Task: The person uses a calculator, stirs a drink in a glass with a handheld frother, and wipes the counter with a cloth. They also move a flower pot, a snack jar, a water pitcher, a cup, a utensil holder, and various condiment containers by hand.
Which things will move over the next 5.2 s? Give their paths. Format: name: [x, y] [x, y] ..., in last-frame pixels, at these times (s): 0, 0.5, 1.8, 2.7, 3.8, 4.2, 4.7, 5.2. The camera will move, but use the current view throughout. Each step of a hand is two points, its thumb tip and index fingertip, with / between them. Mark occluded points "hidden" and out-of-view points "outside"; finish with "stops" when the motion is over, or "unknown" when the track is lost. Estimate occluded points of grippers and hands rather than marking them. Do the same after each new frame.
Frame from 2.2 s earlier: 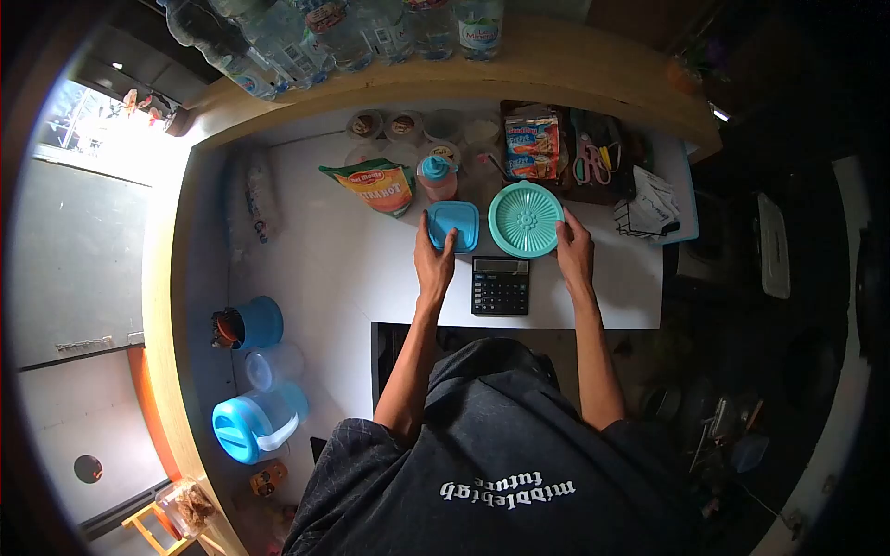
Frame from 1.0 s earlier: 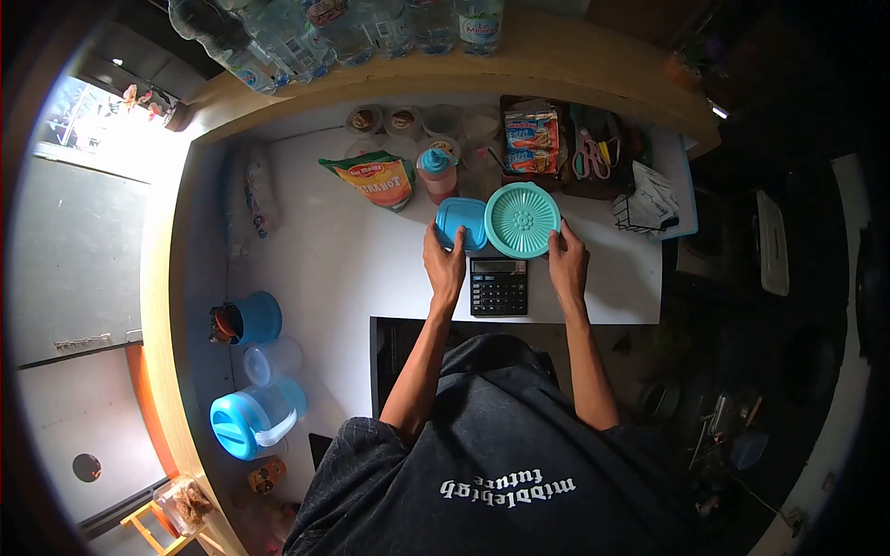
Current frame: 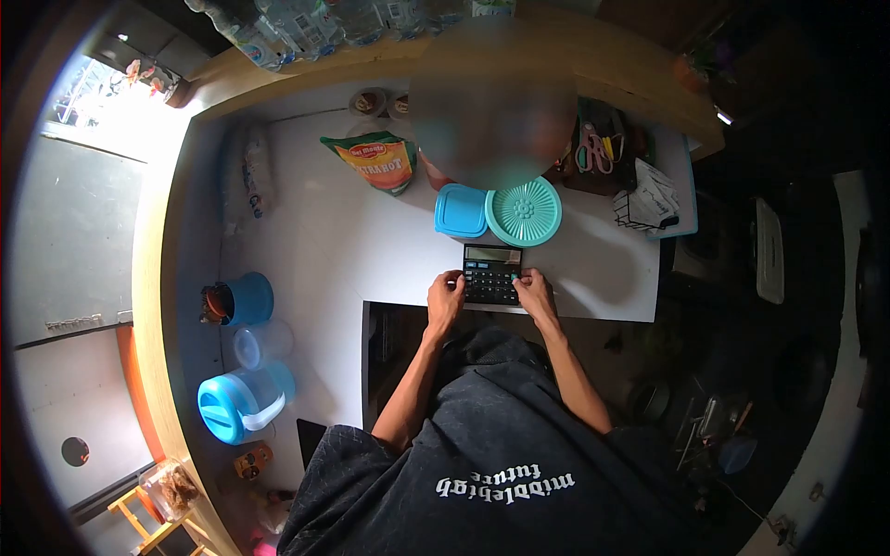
glass mug with black frother: hidden hidden [330, 500] [330, 502] [418, 397] [526, 339] [566, 301] [572, 271]
left hand: [462, 277]/[459, 275] [449, 278]/[446, 273] [351, 501]/[345, 512] [336, 501]/[324, 507] [438, 418]/[407, 386] [536, 369]/[516, 318] [562, 333]/[564, 284] [575, 298]/[575, 257]
right hand: [512, 279]/[522, 273] [506, 280]/[515, 271] [320, 485]/[312, 482] [325, 484]/[318, 485] [462, 387]/[456, 376] [566, 343]/[568, 330] [590, 319]/[594, 310] [594, 289]/[595, 280]

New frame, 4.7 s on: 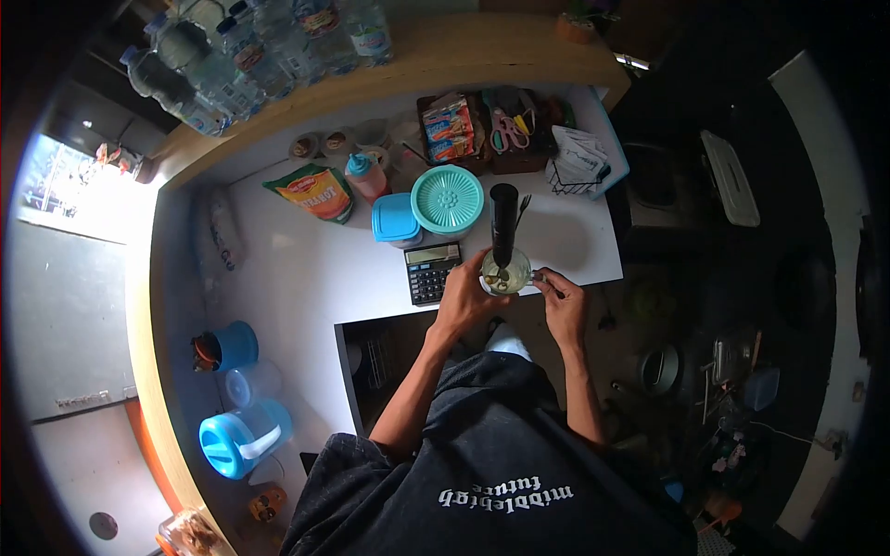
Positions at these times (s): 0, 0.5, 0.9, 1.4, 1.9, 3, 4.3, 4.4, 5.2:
glass mug with black frother: [505, 270] [512, 245] [510, 240] [511, 233] [512, 228] [497, 188] hidden hidden hidden
left hand: [506, 299]/[495, 252] [519, 267]/[509, 230] [521, 259]/[507, 223] [524, 242]/[497, 219] [507, 253]/[495, 229] [509, 216]/[492, 199] [392, 335]/[393, 316] [376, 383]/[372, 361] outside/[391, 545]
right hand: [536, 282]/[538, 271] [541, 256]/[540, 248] [539, 247]/[535, 239] [525, 250]/[531, 227] [512, 245]/[528, 212] [496, 204]/[505, 173] [448, 274]/[439, 270] [429, 302]/[419, 298] [367, 517]/[366, 512]

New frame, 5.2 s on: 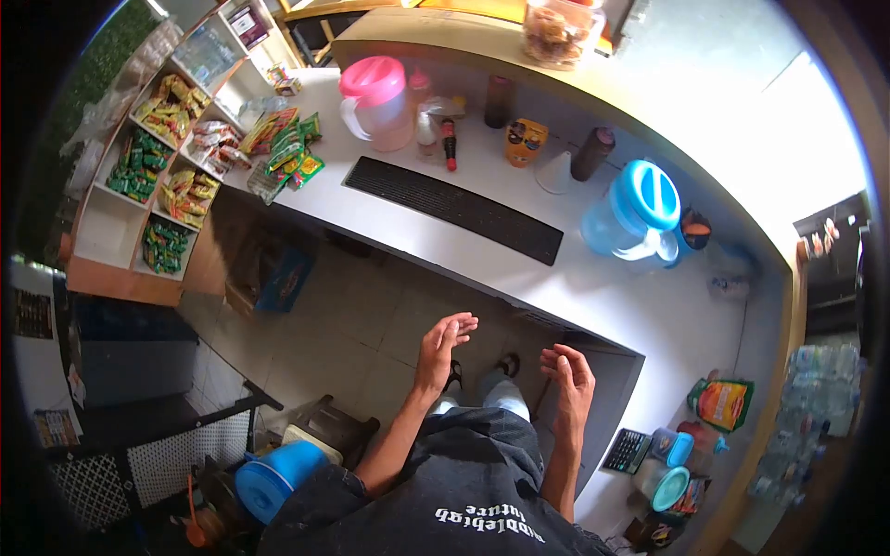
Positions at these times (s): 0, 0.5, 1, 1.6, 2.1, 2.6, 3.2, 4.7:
green checkered cloth: [264, 182] [264, 182] [264, 182] [264, 182] [264, 182] [262, 178] [242, 168] [527, 364]
left hand: [454, 321]/[469, 315] [392, 281]/[404, 268] [262, 298]/[278, 286] [209, 237]/[225, 230] [225, 200]/[237, 199] [222, 196]/[234, 197] [230, 167]/[238, 166] [533, 344]/[540, 345]
right hand: [562, 355]/[556, 346] [498, 264]/[490, 259] [337, 235]/[341, 238] [258, 199]/[263, 202] [248, 189]/[253, 184] [261, 197]/[260, 184] [240, 166]/[246, 164] [532, 389]/[540, 382]

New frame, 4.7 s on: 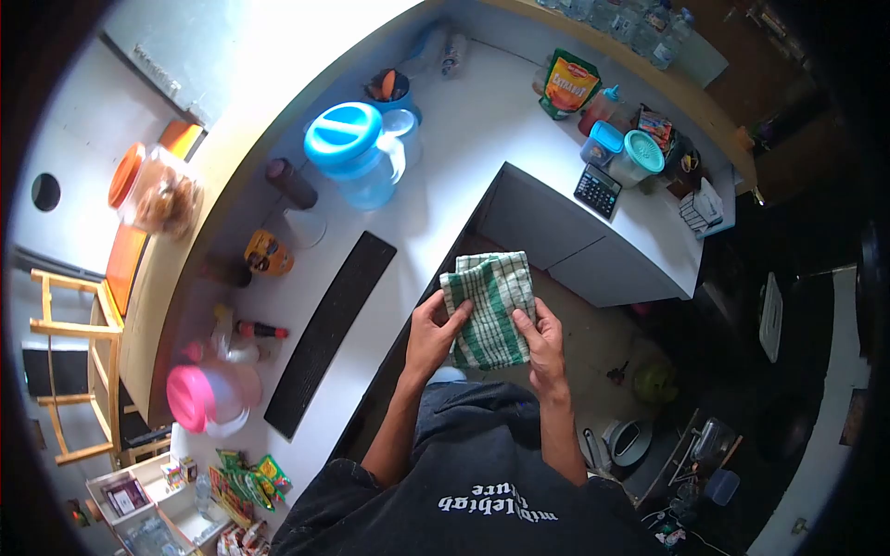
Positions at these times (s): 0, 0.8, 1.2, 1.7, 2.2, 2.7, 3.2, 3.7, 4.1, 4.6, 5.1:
green checkered cloth: [489, 309] [520, 175] [498, 160] [467, 167] [452, 174] [452, 168] [460, 169] stops
left hand: [470, 304]/[472, 294] [506, 170]/[501, 168] [484, 157]/[475, 157] [453, 167]/[445, 166] [441, 179]/[426, 176] [440, 167]/[425, 163] [462, 24]/[456, 22] outside outside outside outside
right hand: [516, 311]/[510, 299] [537, 164]/[529, 160] [516, 146]/[507, 145] [485, 154]/[483, 152] [469, 161]/[472, 156] [472, 156]/[476, 152] [483, 32]/[487, 31] outside outside outside outside

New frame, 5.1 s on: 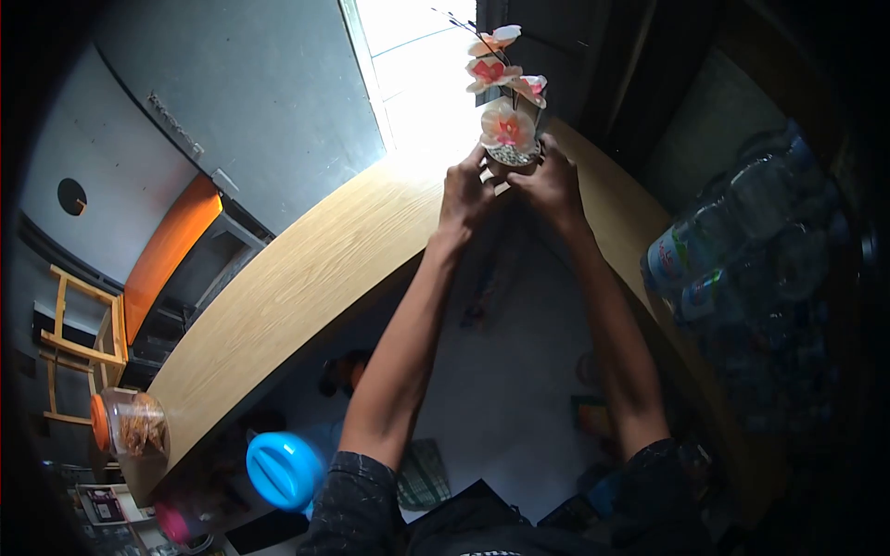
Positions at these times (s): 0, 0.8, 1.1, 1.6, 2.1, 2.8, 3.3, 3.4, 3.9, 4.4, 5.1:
green checkered cloth: [423, 474] [423, 474] [423, 474] [423, 474] [420, 474] [531, 329] [543, 143] [514, 134] [463, 126] [529, 120] [393, 230]
small pot with pink orchid: [512, 153] [517, 469] [526, 473] stops
left hand: [494, 177]/[492, 152] [498, 470]/[503, 449] [510, 475]/[513, 455] [458, 485]/[461, 472] [406, 483]/[395, 470] [436, 453]/[430, 437] [439, 445]/[435, 422] stops
right hand: [507, 175]/[534, 134] [504, 478]/[535, 452] [515, 481]/[543, 460] [519, 485]/[531, 484] [425, 472]/[440, 462] [562, 342]/[551, 321] [528, 153]/[538, 140] [491, 148]/[500, 128] [450, 142]/[440, 121] [532, 132]/[530, 111] [391, 266]/[367, 238]

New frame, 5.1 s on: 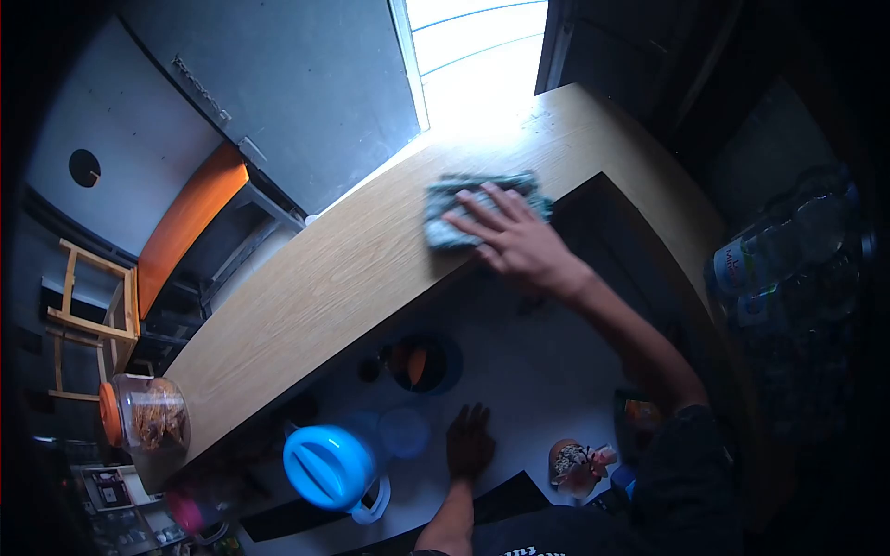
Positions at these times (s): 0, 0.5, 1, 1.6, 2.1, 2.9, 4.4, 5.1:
green checkered cloth: [480, 210] [409, 199] [541, 181] [357, 251] [390, 211] [423, 469] [459, 477] [459, 477]
small pot with pink orchid: [570, 463] [570, 463] [570, 463] [570, 463] [570, 463] [570, 463] [570, 464] [635, 309]
left hand: [486, 436]/[486, 410] [484, 437]/[483, 414] [470, 460]/[470, 438] [466, 463]/[465, 440] [465, 465]/[463, 443] [468, 463]/[459, 442] [539, 466]/[562, 442] [622, 351]/[631, 289]
right hand: [474, 248]/[450, 215] [397, 233]/[376, 200] [522, 209]/[516, 173] [347, 284]/[328, 251] [377, 235]/[367, 201] [451, 448]/[435, 427] [557, 472]/[584, 455] [612, 334]/[650, 289]

